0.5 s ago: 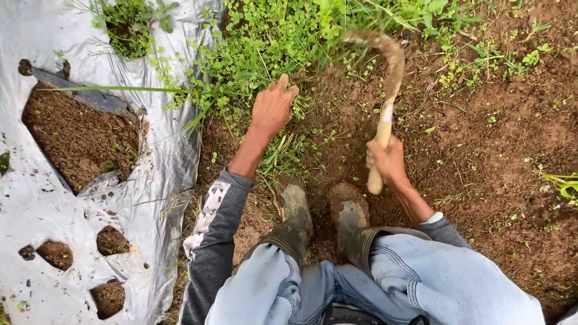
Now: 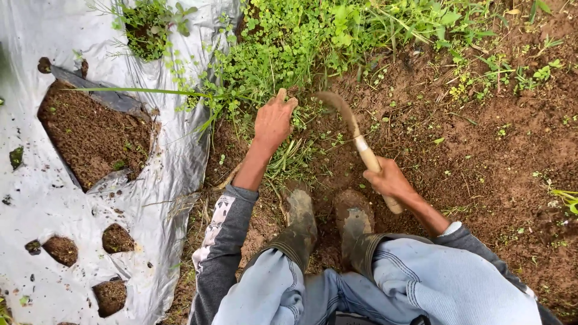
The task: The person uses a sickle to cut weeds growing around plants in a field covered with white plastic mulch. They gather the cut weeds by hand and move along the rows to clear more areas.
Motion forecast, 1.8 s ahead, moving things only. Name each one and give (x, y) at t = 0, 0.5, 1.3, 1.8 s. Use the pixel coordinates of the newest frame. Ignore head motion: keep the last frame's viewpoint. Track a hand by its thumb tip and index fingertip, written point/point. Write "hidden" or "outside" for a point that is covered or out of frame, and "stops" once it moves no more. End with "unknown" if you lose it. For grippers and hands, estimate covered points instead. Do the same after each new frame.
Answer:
curved sickle with wooden handle: (359, 141) (380, 110) (355, 137) (353, 123)
left hand: (286, 108)/(290, 110) (283, 117)/(286, 118) (271, 160)/(262, 139) (304, 157)/(271, 112)
right hand: (368, 172)/(369, 168) (371, 147)/(372, 144) (360, 170)/(363, 167) (352, 160)/(355, 160)

